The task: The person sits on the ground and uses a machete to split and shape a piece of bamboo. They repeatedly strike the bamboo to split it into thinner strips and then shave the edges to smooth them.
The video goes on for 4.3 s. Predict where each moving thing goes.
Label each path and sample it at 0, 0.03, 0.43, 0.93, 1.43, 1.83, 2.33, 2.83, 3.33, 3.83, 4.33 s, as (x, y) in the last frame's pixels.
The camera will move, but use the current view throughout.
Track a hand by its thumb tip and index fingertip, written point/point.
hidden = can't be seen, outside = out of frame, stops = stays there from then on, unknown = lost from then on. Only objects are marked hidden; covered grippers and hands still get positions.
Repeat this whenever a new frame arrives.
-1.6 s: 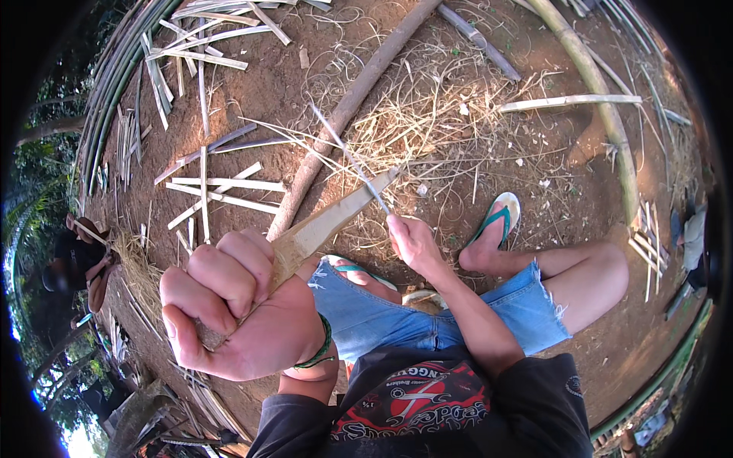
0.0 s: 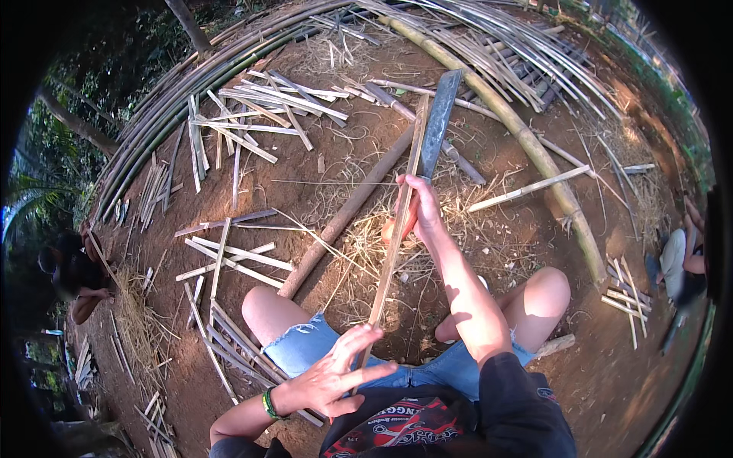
machete with orange handle: (433, 143) (435, 139) (405, 112) (413, 149) (395, 227) (425, 135) (401, 186) (452, 121) (392, 166) (370, 209) (379, 208)
split bamboo slat: (394, 243) (394, 240) (385, 226) (393, 240) (381, 253) (377, 249) (374, 249) (375, 221) (361, 226) (363, 237) (362, 243)
left hand: (364, 396)/(385, 358) (364, 390)/(383, 340) (387, 286)/(383, 257) (387, 316)/(389, 282) (374, 333)/(376, 297) (363, 347)/(363, 309) (363, 343)/(365, 301) (348, 359)/(360, 336) (358, 315)/(367, 289) (368, 317)/(368, 282) (359, 335)/(362, 296)
right hand: (409, 178)/(399, 181) (411, 174)/(402, 177) (408, 175)/(422, 182) (456, 183)/(466, 175) (444, 216)/(453, 204) (468, 180)/(479, 178) (450, 195)/(461, 187) (466, 166)/(478, 169) (444, 209)/(458, 204) (428, 228)/(438, 215) (436, 215)/(446, 201)

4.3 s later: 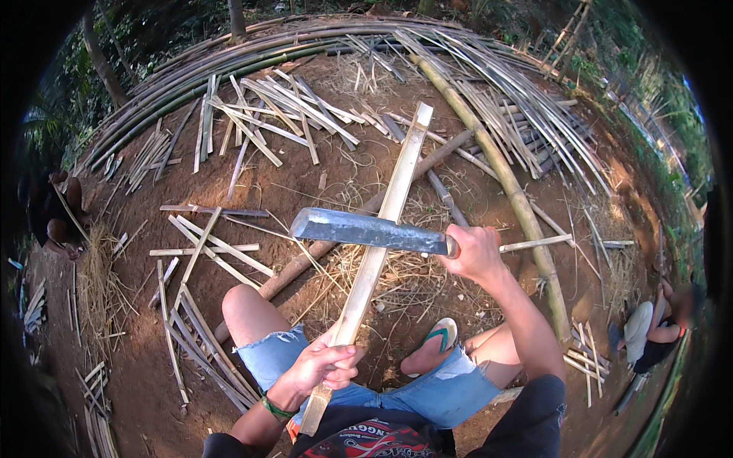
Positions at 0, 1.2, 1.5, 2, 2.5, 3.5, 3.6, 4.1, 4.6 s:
machete with orange handle: (389, 235) (369, 280) (397, 230) (466, 182) (405, 212) (359, 277) (357, 265) (368, 240) (367, 263)
split bamboo slat: (372, 263) (373, 273) (373, 283) (381, 254) (381, 241) (385, 252) (383, 249) (387, 266) (381, 257)
left hand: (353, 349)/(359, 313) (351, 360)/(359, 329) (345, 362)/(356, 336) (340, 362)/(352, 334) (370, 324)/(373, 289) (377, 327)/(380, 285) (378, 324)/(380, 280) (382, 328)/(385, 283) (377, 333)/(379, 284)
right hand: (440, 253)/(452, 242) (422, 278)/(431, 264) (442, 250)/(453, 240) (474, 226)/(483, 231) (448, 257)/(459, 254) (420, 282)/(433, 274) (419, 277)/(433, 270) (425, 262)/(438, 257) (425, 271)/(436, 262)

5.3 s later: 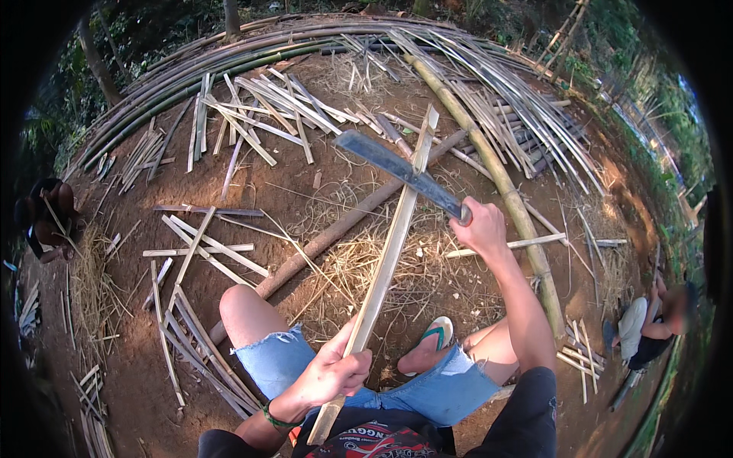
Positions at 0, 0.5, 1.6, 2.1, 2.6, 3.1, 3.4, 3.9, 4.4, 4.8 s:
machete with orange handle: (415, 180) (500, 144) (404, 209) (413, 219) (463, 178) (460, 192) (476, 175) (434, 227) (467, 173) (499, 163)
split bamboo slat: (383, 273) (387, 273) (398, 253) (391, 262) (386, 268) (387, 267) (389, 275) (382, 266) (379, 274) (380, 276)
left hand: (365, 360)/(370, 311) (353, 374)/(355, 329) (365, 331)/(352, 332) (360, 336)/(346, 340) (349, 346)/(340, 349) (350, 342)/(337, 345) (347, 357)/(332, 354) (346, 349)/(329, 349) (341, 354)/(325, 356) (334, 363)/(320, 364)
right hand: (453, 219)/(465, 215) (492, 187)/(497, 192) (460, 238)/(469, 229) (472, 231)/(480, 225) (496, 221)/(503, 217) (494, 231)/(500, 223) (505, 218)/(511, 211) (487, 237)/(491, 229) (497, 225)/(506, 218) (523, 206)/(529, 205)

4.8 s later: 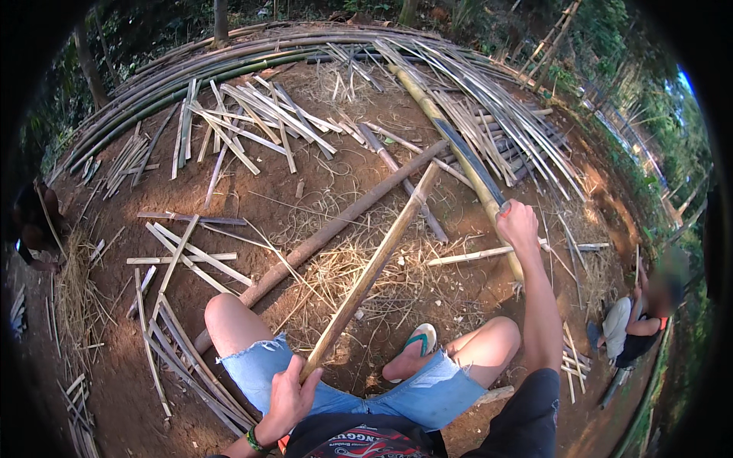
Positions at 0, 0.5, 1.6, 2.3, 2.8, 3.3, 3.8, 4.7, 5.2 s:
machete with orange handle: (479, 172) (384, 252) (496, 159) (428, 174) (469, 172) (419, 176) (497, 162) (444, 165) (449, 150)
split bamboo slat: (362, 284) (367, 284) (346, 282) (362, 293) (333, 291) (362, 294) (359, 295) (347, 294) (352, 291)
left hand: (319, 370)/(305, 371) (328, 356)/(333, 368) (298, 359)/(309, 390) (309, 361)/(318, 392) (287, 366)/(298, 395) (308, 370)/(316, 401) (285, 393)/(297, 421) (299, 369)/(310, 401) (289, 391)/(304, 420)
right hand: (503, 213)/(508, 213) (440, 259)/(448, 250) (498, 204)/(503, 205) (469, 203)/(476, 201) (486, 220)/(493, 220) (454, 226)/(464, 224) (503, 204)/(506, 205) (473, 217)/(480, 217) (475, 196)/(480, 197)

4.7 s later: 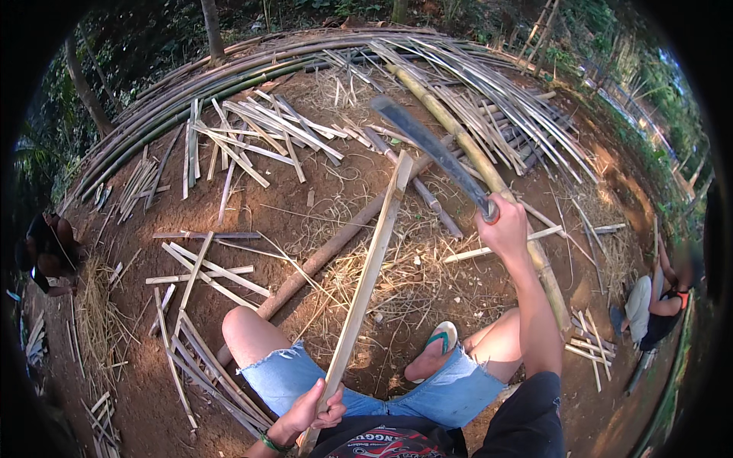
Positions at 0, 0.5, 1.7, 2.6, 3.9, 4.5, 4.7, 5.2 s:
machete with orange handle: (447, 160) (451, 145) (524, 147) (422, 161) (374, 240) (399, 214) (512, 149) (386, 226)
split bamboo slat: (361, 298) (366, 294) (296, 300) (384, 283) (360, 275) (360, 296) (339, 313) (343, 297)
left hand: (317, 374)/(330, 405) (308, 396)/(324, 424) (272, 383)/(283, 414) (349, 329)/(387, 345) (331, 314)/(356, 334) (333, 330)/(350, 351) (298, 373)/(324, 394) (324, 321)/(348, 335)
right hand: (481, 210)/(488, 210) (481, 189)/(488, 188) (524, 188)/(528, 192) (408, 231)/(414, 239) (433, 258)/(440, 247) (457, 221)/(464, 214) (516, 191)/(520, 191) (437, 251)/(445, 245)

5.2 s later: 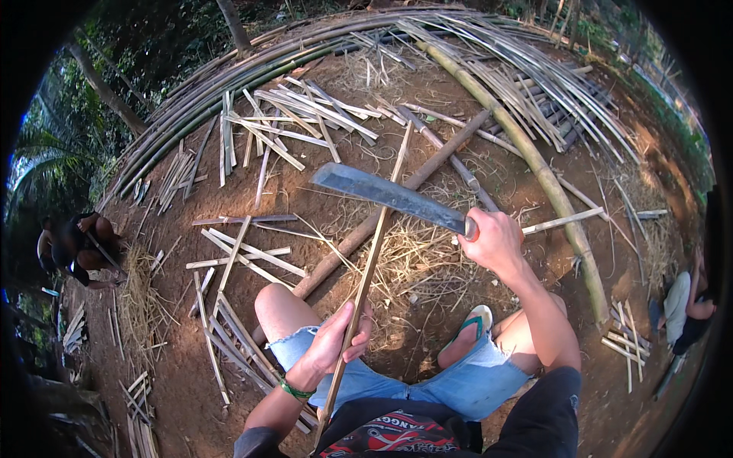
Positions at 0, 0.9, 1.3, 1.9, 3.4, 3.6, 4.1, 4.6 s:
machete with orange handle: (412, 205) (403, 209) (475, 145) (392, 197) (462, 194) (472, 188) (501, 154) (373, 215)
split bamboo slat: (366, 278) (371, 272) (372, 277) (370, 230) (400, 321) (389, 284) (400, 215) (379, 188)
left hand: (346, 302)/(370, 316) (363, 299)/(368, 298) (356, 326)/(357, 322) (369, 268)/(366, 260) (400, 255)/(406, 237) (338, 281)/(389, 298) (378, 307)/(385, 293) (374, 256)/(387, 250)
right hand: (466, 232)/(475, 225) (457, 232)/(465, 225) (499, 197)/(508, 196) (430, 245)/(438, 242) (442, 199)/(442, 200) (455, 185)/(455, 185) (457, 187)/(461, 188) (415, 253)/(428, 253)

